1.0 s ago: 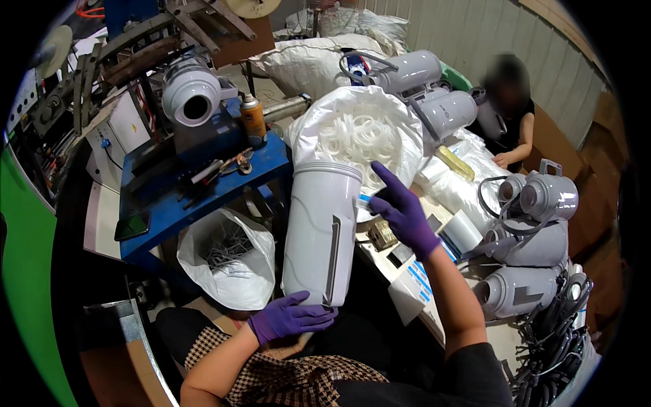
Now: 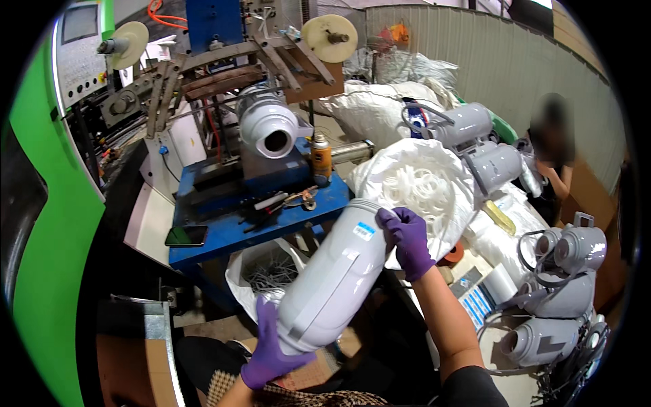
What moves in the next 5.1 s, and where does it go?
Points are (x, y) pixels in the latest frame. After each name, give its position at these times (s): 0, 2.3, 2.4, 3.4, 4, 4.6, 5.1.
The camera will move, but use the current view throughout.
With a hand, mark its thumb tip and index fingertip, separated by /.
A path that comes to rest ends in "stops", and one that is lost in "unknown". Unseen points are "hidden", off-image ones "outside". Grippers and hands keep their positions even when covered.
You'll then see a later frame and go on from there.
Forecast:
grey plastic flask shell: (331, 280) (267, 123) stops
grey plastic flask shell: (267, 122) (327, 347) (329, 347) (330, 340) (316, 340) (293, 354) (302, 342)
grey arched plastic handle: hidden hidden hidden (359, 229) (294, 223) (358, 351) (270, 214)
left hand: (311, 359)/(275, 305) (313, 357)/(317, 345) (313, 356)/(314, 345) (304, 266)/(319, 252) (273, 290)/(293, 264) (295, 350)/(283, 330) (241, 257)/(285, 262)
right hand: (379, 212)/(380, 221) (513, 322)/(518, 314) (547, 333)/(561, 328) (387, 240)/(379, 238) (363, 246)/(329, 245) (333, 267)/(289, 256) (352, 249)/(320, 241)

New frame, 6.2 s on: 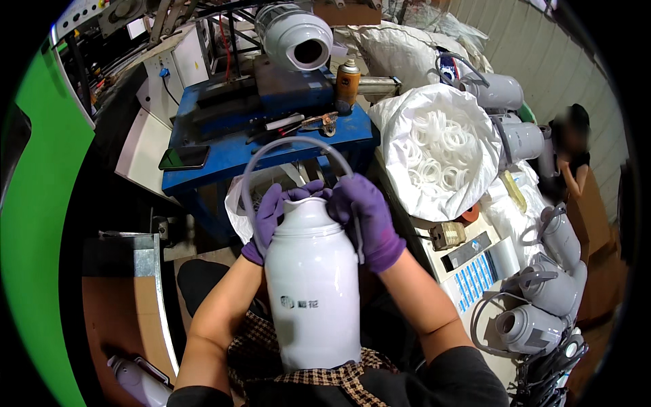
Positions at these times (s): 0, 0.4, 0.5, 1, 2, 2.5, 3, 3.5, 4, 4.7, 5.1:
grey plastic flask shell: (313, 288) (325, 284) (327, 284) (395, 209) (326, 298) (479, 166) hidden hidden hidden hidden hidden
grey plastic flask shell: (139, 382) (139, 382) (139, 382) (139, 382) (139, 382) (139, 382) (139, 382) (143, 382) outside (133, 300) (127, 400)
grey arched plastic handle: (295, 139) (320, 136) (323, 134) (518, 167) (415, 185) (543, 250) hidden hidden hidden hidden hidden
left hand: (276, 184)/(317, 187) (279, 186)/(312, 187) (283, 185)/(313, 187) (281, 228)/(290, 216) (308, 323)/(322, 319) (247, 203)/(266, 184) (153, 340)/(152, 334) outside/(162, 400) (122, 403)/(118, 404) (140, 342)/(132, 333) outside
right hand: (350, 178)/(337, 192) (389, 177)/(339, 180) (378, 185)/(337, 186) (499, 207)/(493, 189) (407, 237)/(384, 216) (525, 244)/(521, 228) (457, 217)/(457, 201) (392, 237)/(392, 216) (401, 257)/(400, 239) (396, 258)/(386, 244) (373, 263)/(362, 254)

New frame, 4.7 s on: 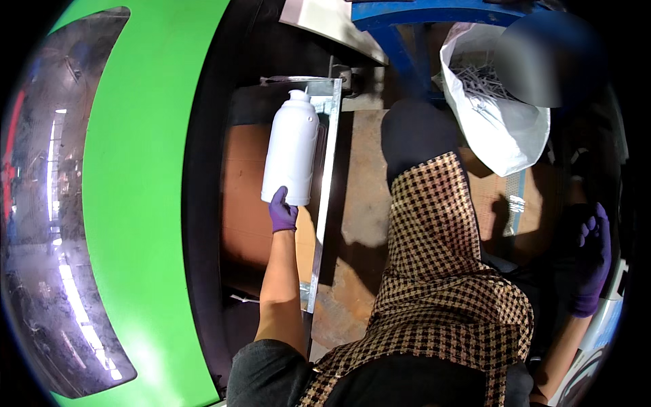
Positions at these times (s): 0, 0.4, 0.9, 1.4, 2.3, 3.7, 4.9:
grey plastic flask shell: (291, 151) (249, 252) (324, 191) (504, 204) (545, 273) (595, 138) (547, 150)
left hand: (289, 195)/(282, 185) (267, 266)/(253, 266) (291, 251)/(284, 238) (408, 284)/(412, 210) (519, 284)/(543, 237) (560, 168)/(563, 131) (550, 197)/(573, 150)
right hand: (603, 232)/(598, 204) (582, 217)/(575, 197) (562, 197)/(559, 171) unknown

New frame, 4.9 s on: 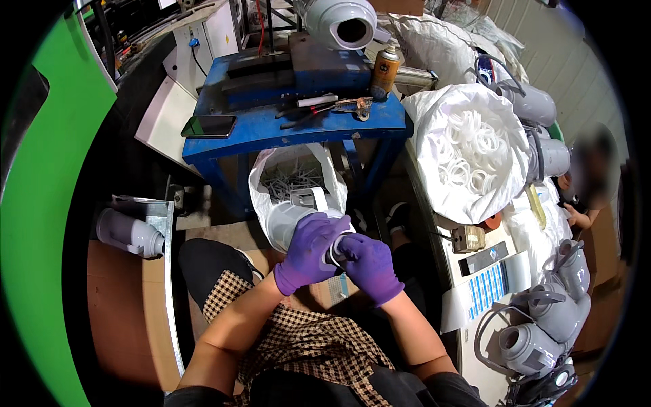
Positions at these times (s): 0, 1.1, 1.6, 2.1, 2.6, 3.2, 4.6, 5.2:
grey plastic flask shell: (338, 18) (338, 18) (338, 18) (338, 18) (338, 18) (338, 18) (406, 173) (330, 289)
grey plastic flask shell: (305, 234) (361, 251) (370, 246) (450, 239) (433, 232) (452, 234) (222, 98) (375, 5)
small blue and white sticker: hidden hidden hidden hidden hidden (461, 193) (218, 8) hidden
left hand: (343, 258)/(348, 221) (359, 296)/(371, 267) (362, 295)/(378, 267) (369, 327)/(392, 311) (368, 311)/(383, 326) (360, 291)/(377, 311) (169, 206)/(140, 160) (347, 57)/(364, 36)
right hand: (345, 257)/(341, 249) (349, 291)/(344, 280) (350, 293)/(343, 274) (465, 314)/(472, 309) (458, 311)/(466, 311) (467, 182)/(466, 184) (412, 268)/(438, 265) (330, 304)/(323, 290)

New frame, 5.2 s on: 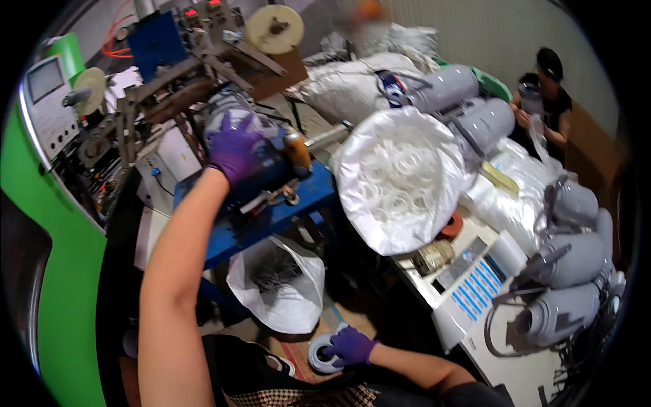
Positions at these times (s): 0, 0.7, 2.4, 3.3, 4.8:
grey plastic flask shell: (328, 351) (339, 351) (331, 332) (309, 336) (288, 340)
grey plastic flask shell: (236, 120) (184, 166) stops
grey arched plastic handle: hidden hidden (532, 147) (282, 221) (247, 226)
left hand: (255, 160)/(261, 135) (320, 362)/(342, 356) (282, 262)/(297, 254) (267, 268)/(280, 259) (253, 269)/(282, 263)
right hand: (336, 363)/(327, 353) (409, 254)/(412, 256) (551, 272)/(557, 234) (348, 244)/(331, 236) (287, 256)/(277, 262)

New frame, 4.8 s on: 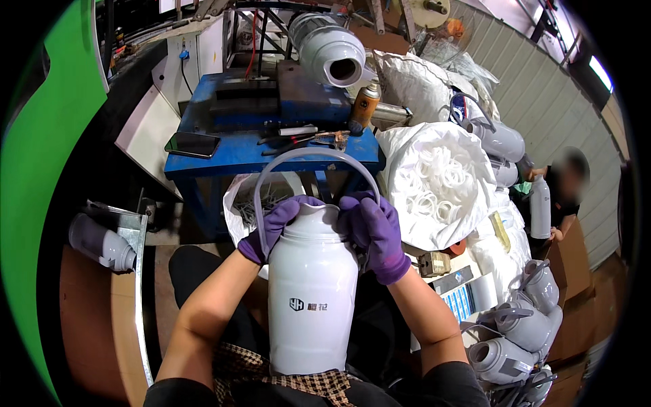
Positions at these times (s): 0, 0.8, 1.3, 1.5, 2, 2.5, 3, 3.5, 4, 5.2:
grey plastic flask shell: (311, 293) (321, 295) (516, 190) (537, 238) hidden hidden hidden hidden hidden hidden
grey plastic flask shell: (102, 243) (102, 243) (102, 243) (102, 243) (102, 243) (101, 243) (128, 269) (313, 263) (311, 307) (327, 239)
grey arched plastic handle: (316, 151) (338, 146) (519, 274) hidden hidden hidden hidden hidden hidden hidden
left hand: (290, 198)/(321, 206) (305, 196)/(325, 200) (261, 200)/(274, 199) (253, 208)/(266, 200) (128, 245)/(133, 246) (109, 259)/(109, 255) (95, 284)/(90, 269) (263, 263)/(260, 221) (314, 326)/(303, 286) (328, 263)/(333, 241)
right hand: (361, 204)/(341, 204) (394, 187)/(359, 180) (514, 252)/(510, 238) (528, 250)/(526, 240) (410, 258)/(423, 237) (393, 248)/(387, 236) (280, 293)/(273, 272) (319, 309)/(328, 271) (314, 317)/(313, 299) (317, 317)/(315, 285)

